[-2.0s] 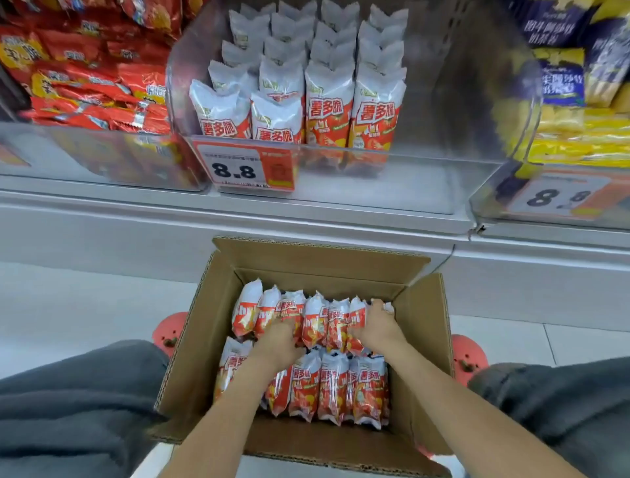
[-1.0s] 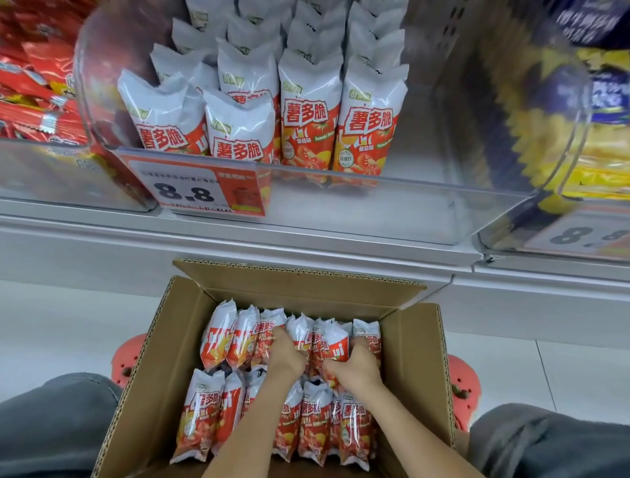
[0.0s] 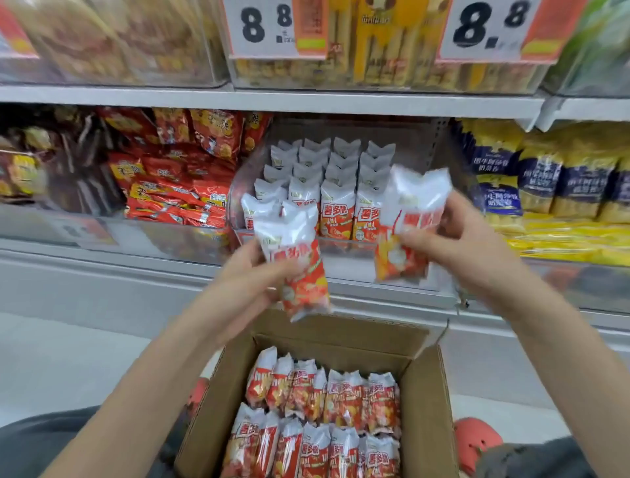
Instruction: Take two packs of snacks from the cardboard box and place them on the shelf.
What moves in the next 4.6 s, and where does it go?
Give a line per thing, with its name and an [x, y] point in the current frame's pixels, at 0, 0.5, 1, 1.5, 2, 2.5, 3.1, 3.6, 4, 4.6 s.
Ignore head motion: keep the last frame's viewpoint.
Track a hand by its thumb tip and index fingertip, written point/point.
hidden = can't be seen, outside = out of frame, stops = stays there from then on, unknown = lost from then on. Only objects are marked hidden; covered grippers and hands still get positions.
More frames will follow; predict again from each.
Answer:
white and red snack pack: [293, 262] [343, 189] [343, 192] [335, 225] [331, 236] stops
white and red snack pack: [411, 224] [409, 184] [402, 194] [381, 228] [369, 237] stops
white and red snack pack: [382, 459] [382, 459] [382, 459] [382, 459] [382, 459] [382, 459] [382, 459] [382, 459] [382, 459] [364, 467]
left hand: [319, 275]/[304, 238] [357, 182]/[346, 161] [352, 187]/[348, 166] [344, 230]/[333, 197] [331, 235]/[328, 207] [328, 210]/[329, 206] [318, 267]/[320, 270] [305, 423]/[295, 394] [271, 436]/[281, 402] [251, 436]/[266, 390]
right hand: [402, 234]/[403, 196] [390, 185]/[405, 173] [386, 196]/[405, 180] [364, 236]/[388, 209] [351, 232]/[381, 217] [357, 230]/[382, 229] [366, 238]/[377, 256] [359, 414]/[367, 397] [363, 467]/[377, 417] [345, 459]/[372, 445]

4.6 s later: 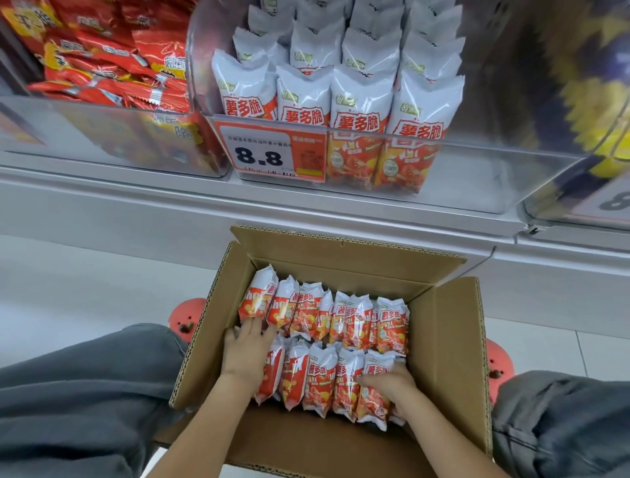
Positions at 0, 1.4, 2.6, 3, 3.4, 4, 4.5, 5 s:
white and red snack pack: hidden [338, 275] [444, 129] hidden hidden hidden hidden hidden
white and red snack pack: [375, 390] [429, 311] [526, 202] outside outside [503, 15] [480, 45] [475, 39]
left hand: [256, 359]/[270, 315] [343, 258]/[352, 249] [564, 231]/[451, 123] outside [575, 15]/outside [508, 46]/outside [487, 75]/[485, 9] [471, 67]/outside
right hand: [353, 378]/[380, 363] [405, 253]/[361, 240] [590, 143]/[480, 102] outside outside [493, 19]/outside [484, 45]/[474, 16] outside

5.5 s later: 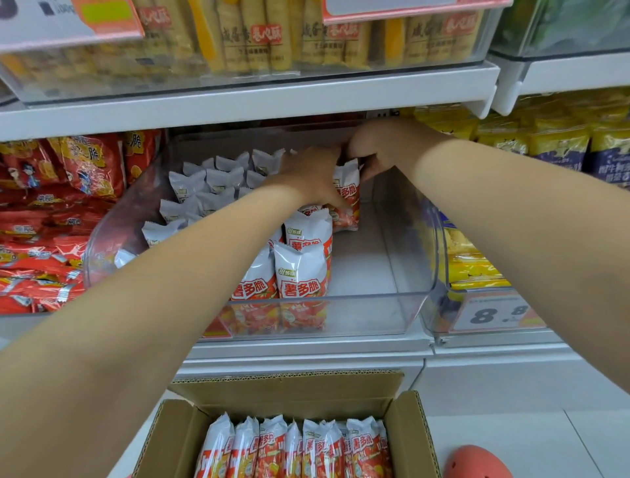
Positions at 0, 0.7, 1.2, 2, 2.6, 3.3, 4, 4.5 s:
white and red snack pack: outside outside outside hidden hidden outside [286, 396] [307, 175]
white and red snack pack: outside outside outside outside outside outside outside [354, 257]
left hand: [353, 211]/[343, 155] [343, 183]/[313, 156] outside outside outside outside [288, 373]/[301, 327] [395, 333]/[320, 170]
right hand: [345, 162]/[340, 156] [363, 140]/[340, 138] outside outside outside outside outside/[318, 415] [352, 297]/[348, 129]

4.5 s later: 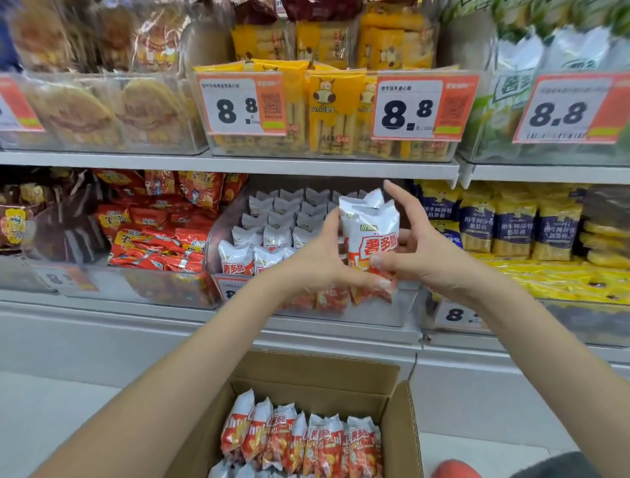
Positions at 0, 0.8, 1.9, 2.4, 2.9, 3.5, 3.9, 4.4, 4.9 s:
white and red snack pack: [358, 205] hidden hidden [371, 222] stops
white and red snack pack: [373, 246] [377, 213] [370, 251] stops
left hand: [389, 286]/[359, 205] [384, 233]/[376, 220] [367, 272]/[370, 212] [372, 263]/[368, 214] [371, 265]/[368, 216] [353, 229]/[348, 225] [312, 404]/[308, 398] outside/[290, 451] [255, 459]/[264, 409]
right hand: [370, 262]/[377, 187] [368, 216]/[367, 215] [371, 255]/[369, 254] [364, 219]/[368, 225] [380, 224]/[373, 213] [393, 225]/[383, 216] [324, 433]/[323, 417] outside/[330, 428] outside/[336, 406]

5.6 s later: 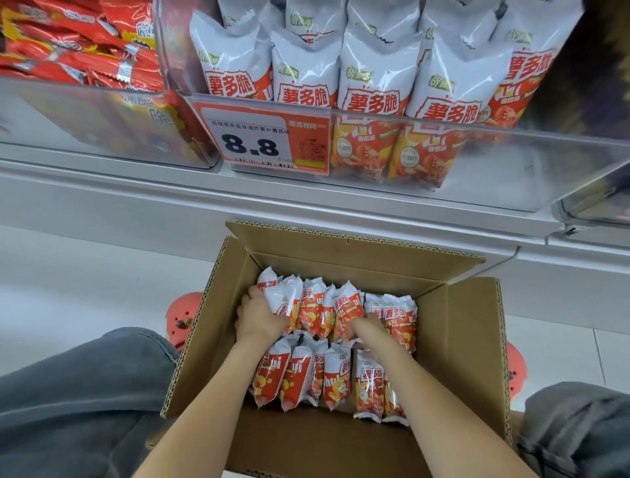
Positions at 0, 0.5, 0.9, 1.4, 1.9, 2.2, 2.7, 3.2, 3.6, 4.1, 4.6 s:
white and red snack pack: [285, 301] [313, 305] [355, 278] [397, 240] [377, 291] [359, 305] [343, 290] [331, 288] [335, 291] [328, 283] [291, 299]
white and red snack pack: [348, 310] [355, 307] [446, 274] outside [488, 225] outside [533, 108] [521, 115] [525, 116] [528, 115] [589, 119]
left hand: [288, 316]/[262, 295] [341, 292]/[326, 276] [375, 263]/[365, 248] [439, 232]/[412, 175] [407, 276]/[389, 241] [389, 292]/[369, 263] [368, 274]/[353, 251] [354, 275]/[341, 251] [358, 277]/[343, 254] [352, 269]/[338, 247] [316, 284]/[308, 265]
right hand: [349, 334]/[350, 323] [366, 333]/[339, 297] [439, 261]/[388, 246] outside [469, 209]/[457, 159] unknown

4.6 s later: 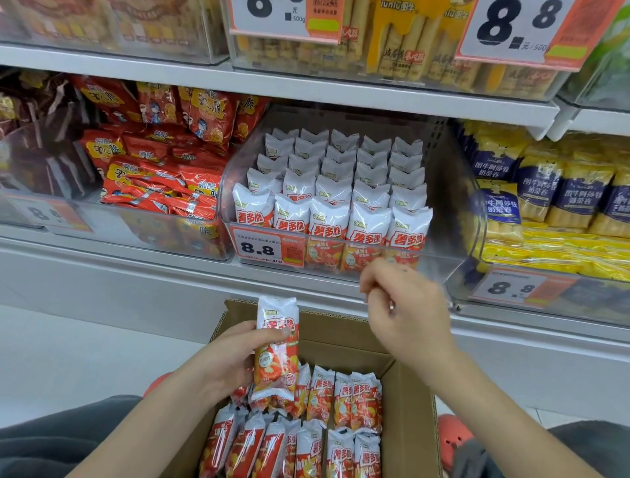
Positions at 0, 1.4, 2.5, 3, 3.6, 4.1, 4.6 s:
white and red snack pack: [276, 348] [272, 350] [296, 145] [289, 142] [283, 138] [289, 130] [288, 125]
white and red snack pack: [364, 401] [332, 360] [429, 206] [430, 204] [424, 213] [423, 215] [416, 215]
left hand: [292, 337]/[287, 329] [290, 336]/[288, 335] [316, 130]/[300, 122] unknown
right hand: [381, 284]/[366, 289] [320, 382]/[320, 347] [415, 184]/[415, 193] [415, 185]/[418, 189] [408, 193]/[414, 196] [409, 195]/[415, 197] [401, 197]/[409, 199]

